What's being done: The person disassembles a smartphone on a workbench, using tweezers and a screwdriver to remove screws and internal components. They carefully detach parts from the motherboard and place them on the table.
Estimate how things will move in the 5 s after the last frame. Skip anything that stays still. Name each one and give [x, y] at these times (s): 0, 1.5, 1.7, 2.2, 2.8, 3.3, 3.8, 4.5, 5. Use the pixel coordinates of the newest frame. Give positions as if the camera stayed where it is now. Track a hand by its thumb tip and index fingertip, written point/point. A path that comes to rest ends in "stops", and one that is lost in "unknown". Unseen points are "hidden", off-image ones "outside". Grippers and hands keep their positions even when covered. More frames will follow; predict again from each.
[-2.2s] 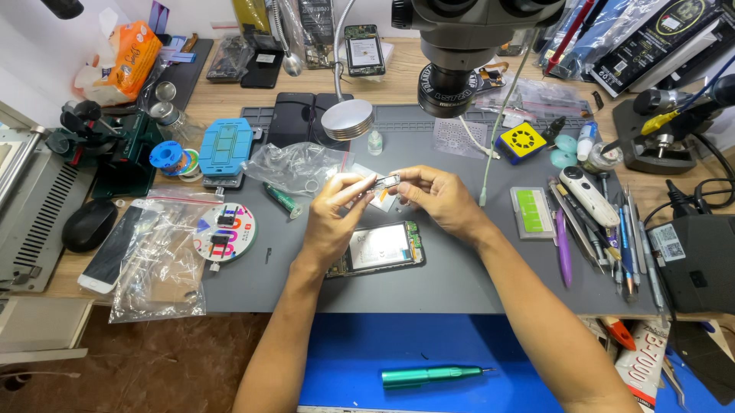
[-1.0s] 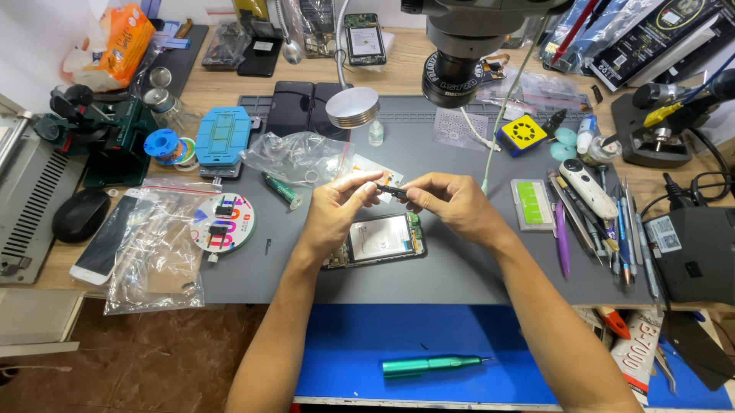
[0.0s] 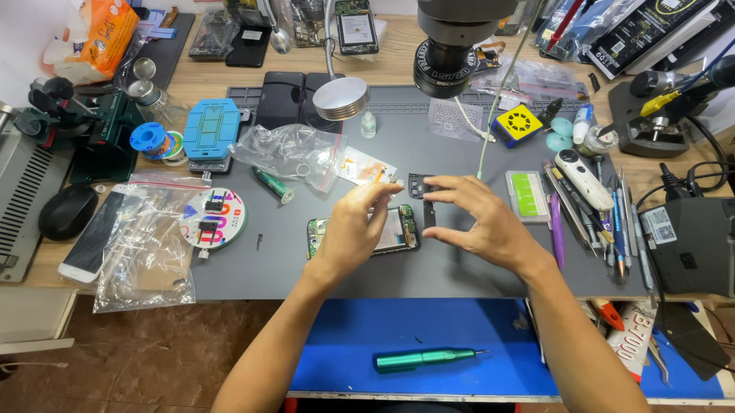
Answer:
narrow black plastic phone cover piece: [430, 215] [406, 226] [405, 227] [436, 220] [437, 226] stops
silver metal tweezers: [570, 206] [570, 206] [570, 206] [570, 206] [567, 202] [565, 199] [567, 201] [453, 182] [454, 180]
left hand: [386, 200]/[401, 188] [383, 239]/[396, 225] [384, 239]/[396, 225] [395, 236]/[397, 224] [417, 253]/[409, 223] [403, 245]/[392, 214] [404, 245]/[391, 226] [416, 254]/[409, 225] [422, 259]/[410, 227]
right hand: [425, 233]/[424, 197] [408, 252]/[408, 224] [406, 252]/[406, 223] [432, 247]/[429, 219] [550, 187]/[545, 181] [576, 219]/[585, 209] [577, 220]/[583, 219] [432, 185]/[431, 183] [431, 183]/[433, 185]

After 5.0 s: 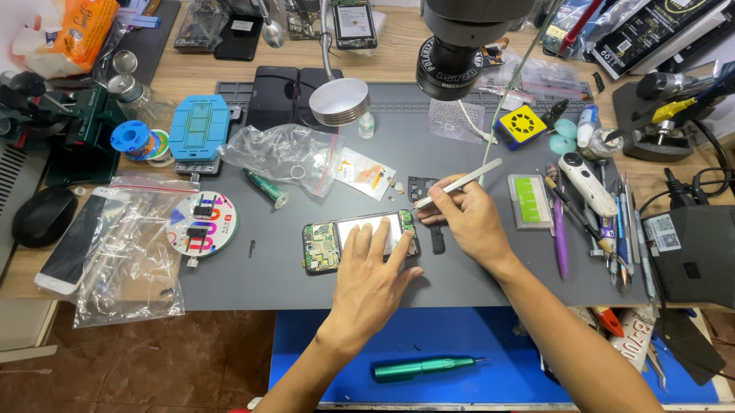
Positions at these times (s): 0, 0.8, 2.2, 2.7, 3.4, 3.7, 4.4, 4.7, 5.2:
narrow black plastic phone cover piece: [438, 236] [438, 236] [438, 236] [438, 236] [436, 235] [415, 232] [407, 234] stops
silver metal tweezers: [456, 186] [453, 185] [467, 192] [497, 193] [492, 206] stops
left hand: [422, 268]/[410, 234] [422, 268]/[410, 234] [392, 233]/[391, 206] stops
right hand: [432, 188]/[433, 189] [429, 188]/[430, 190] [443, 193]/[453, 189] [488, 196]/[500, 195] [435, 256]/[428, 225] [413, 254]/[405, 215] [408, 258]/[408, 236] stops

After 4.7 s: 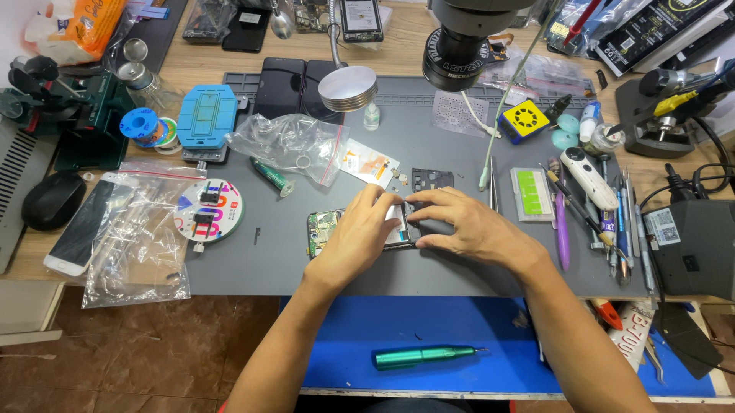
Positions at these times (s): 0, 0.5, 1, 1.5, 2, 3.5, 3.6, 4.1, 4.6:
left hand: [396, 224]/[398, 203] [397, 223]/[400, 200] [399, 221]/[404, 202] [398, 230]/[403, 221] [413, 250]/[412, 229] [386, 240]/[411, 227] [388, 241]/[411, 228] [397, 248]/[414, 226] [403, 262]/[417, 231]
right hand: [411, 242]/[410, 223] [411, 242]/[412, 222] [415, 241]/[414, 226] [417, 239]/[416, 228] [417, 226]/[419, 205] [427, 265]/[417, 247] [427, 263]/[417, 246] [423, 214]/[415, 208] [421, 215]/[411, 210]

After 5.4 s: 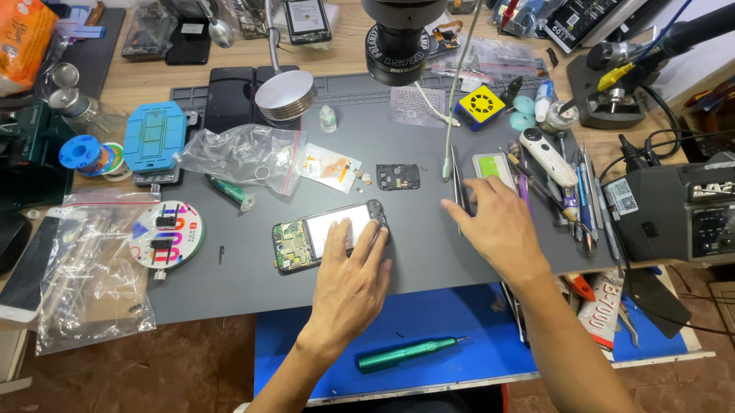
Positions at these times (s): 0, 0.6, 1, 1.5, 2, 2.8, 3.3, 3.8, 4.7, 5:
silver metal tweezers: [458, 187] [449, 178] [420, 173] [415, 174] [414, 175] [414, 174] [418, 174] [406, 222] [371, 239] [371, 239]
left hand: [388, 261]/[384, 229] [386, 264]/[382, 229] [385, 262]/[382, 229] [385, 261]/[381, 229] [386, 262]/[382, 228] [392, 259]/[383, 231] [396, 256]/[382, 234] [377, 238]/[376, 217] [334, 200]/[352, 190] [347, 214]/[360, 207]
right hand: [447, 203]/[464, 185] [433, 205]/[435, 179] [398, 189]/[406, 178] [396, 191]/[402, 182] [394, 192]/[400, 181] [395, 191]/[402, 180] [396, 187]/[403, 178] [409, 208]/[395, 212] [377, 234]/[372, 213] [376, 236]/[372, 213]

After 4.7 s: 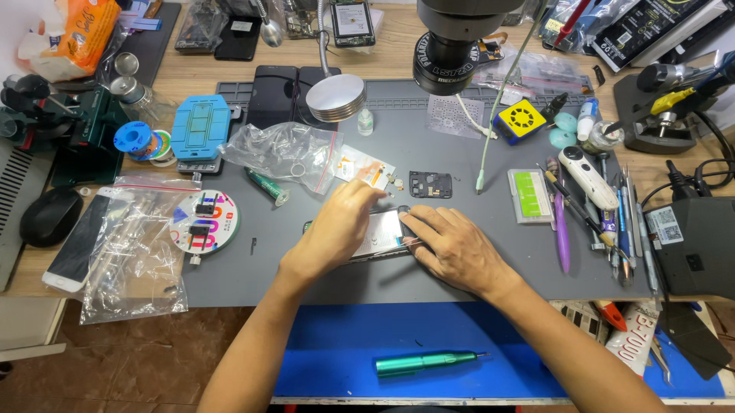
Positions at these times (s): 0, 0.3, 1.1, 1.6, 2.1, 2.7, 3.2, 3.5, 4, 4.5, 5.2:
silver metal tweezers: [404, 245] [404, 246] [407, 243] [450, 219] [498, 213] [497, 217] [501, 221] [504, 223] stops
left hand: [368, 203]/[386, 195] [378, 218]/[391, 212] [390, 230]/[396, 207] [403, 225]/[401, 207] [403, 229]/[401, 208] [407, 236]/[400, 205] [409, 238]/[400, 206] [408, 240]/[397, 203] [430, 244]/[431, 234] [429, 241]/[433, 239] [418, 242]/[419, 239]
right hand: [407, 241]/[404, 220] [407, 242]/[404, 220] [404, 240]/[402, 213] [450, 228]/[448, 209] [504, 224]/[508, 217] [497, 223]/[503, 217] [405, 185]/[407, 181] [400, 177]/[409, 179] [431, 231]/[424, 236] [465, 237]/[458, 232] [579, 223]/[601, 223]

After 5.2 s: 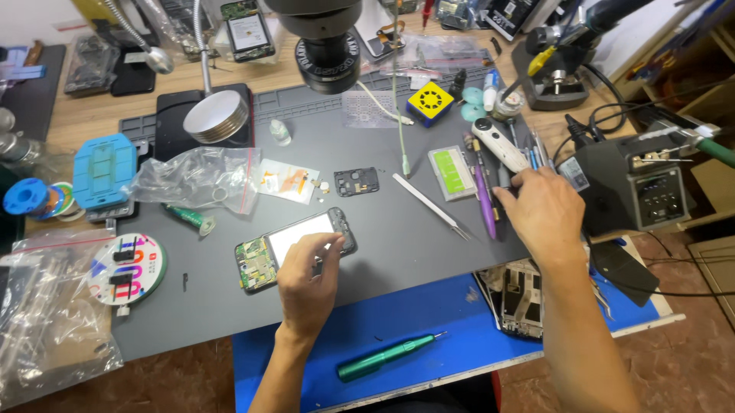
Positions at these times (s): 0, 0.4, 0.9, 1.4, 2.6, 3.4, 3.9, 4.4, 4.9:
gray precision screwdriver: [506, 184] [525, 208] [369, 262] [379, 260] [333, 206] [320, 222] [321, 220] [322, 218] [334, 168]
left hand: [338, 242]/[338, 240] [326, 246]/[328, 241] [316, 278]/[322, 278] [337, 290]/[340, 285] [336, 269]/[337, 241] [341, 267]/[335, 242] [341, 268]/[335, 242] [343, 269]/[337, 242] [347, 266]/[338, 241]
right hand: [496, 190]/[516, 186] [531, 215]/[540, 212] [382, 267]/[369, 254] [380, 266]/[373, 259] [342, 220]/[338, 186] [335, 223]/[323, 211] [339, 223]/[325, 212] [333, 224]/[320, 209] [337, 181]/[345, 150]

